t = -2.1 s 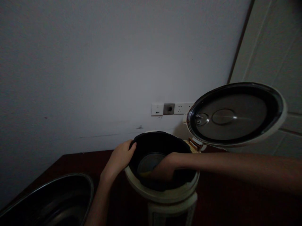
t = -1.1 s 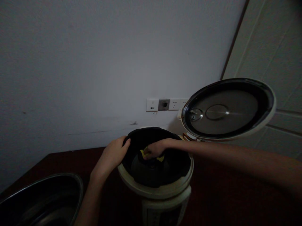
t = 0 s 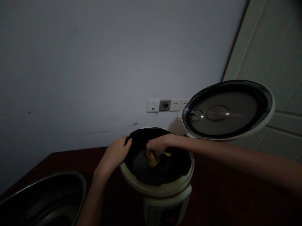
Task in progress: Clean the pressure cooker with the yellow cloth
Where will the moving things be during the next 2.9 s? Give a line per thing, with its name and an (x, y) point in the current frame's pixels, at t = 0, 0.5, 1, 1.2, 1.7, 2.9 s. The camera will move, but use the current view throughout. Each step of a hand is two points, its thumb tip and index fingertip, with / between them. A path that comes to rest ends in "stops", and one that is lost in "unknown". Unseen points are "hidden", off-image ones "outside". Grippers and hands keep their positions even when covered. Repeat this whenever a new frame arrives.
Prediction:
yellow and dark gray cloth: (155, 161) (137, 158) (160, 153) (167, 164) (142, 153) (146, 142)
left hand: (132, 139)/(132, 139) (132, 139)/(133, 140) (132, 139)/(132, 140) (131, 139)/(132, 139) (130, 134)/(133, 137) (136, 139)/(136, 132)
right hand: (158, 159)/(149, 162) (141, 153)/(132, 157) (163, 151)/(161, 153) (173, 165)/(171, 164) (146, 148)/(147, 151) (149, 138)/(145, 138)

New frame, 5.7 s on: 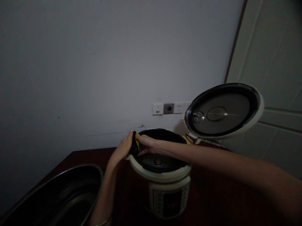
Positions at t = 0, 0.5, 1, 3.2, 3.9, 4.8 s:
yellow and dark gray cloth: (136, 144) (162, 164) hidden (136, 147) (167, 139) (177, 160)
left hand: (133, 130)/(138, 137) (136, 134)/(137, 136) (139, 135)/(138, 143) (129, 130)/(133, 137) (136, 133)/(136, 140) (136, 133)/(136, 141)
right hand: (133, 137)/(132, 143) (157, 164)/(165, 176) unknown

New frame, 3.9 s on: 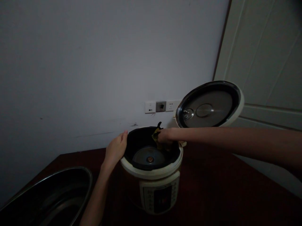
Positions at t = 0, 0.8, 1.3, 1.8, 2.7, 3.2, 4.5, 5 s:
yellow and dark gray cloth: (159, 136) (168, 156) (148, 148) (128, 140) (151, 134) (147, 133) (131, 138) (145, 163)
right hand: (161, 146)/(163, 145) (156, 154)/(157, 153) unknown

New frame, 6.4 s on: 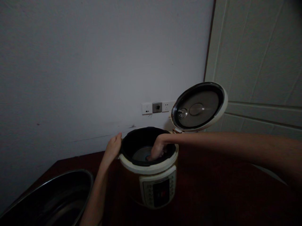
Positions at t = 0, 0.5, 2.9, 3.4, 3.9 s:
yellow and dark gray cloth: (157, 159) (129, 141) (127, 138) (129, 131) (146, 120)
left hand: (121, 133)/(125, 139) (118, 132)/(124, 136) (115, 131)/(120, 134) (116, 131)/(123, 134) unknown
right hand: (148, 163)/(151, 158) (127, 134)/(123, 138) (122, 137)/(121, 142) (123, 137)/(128, 139) (145, 118)/(147, 122)

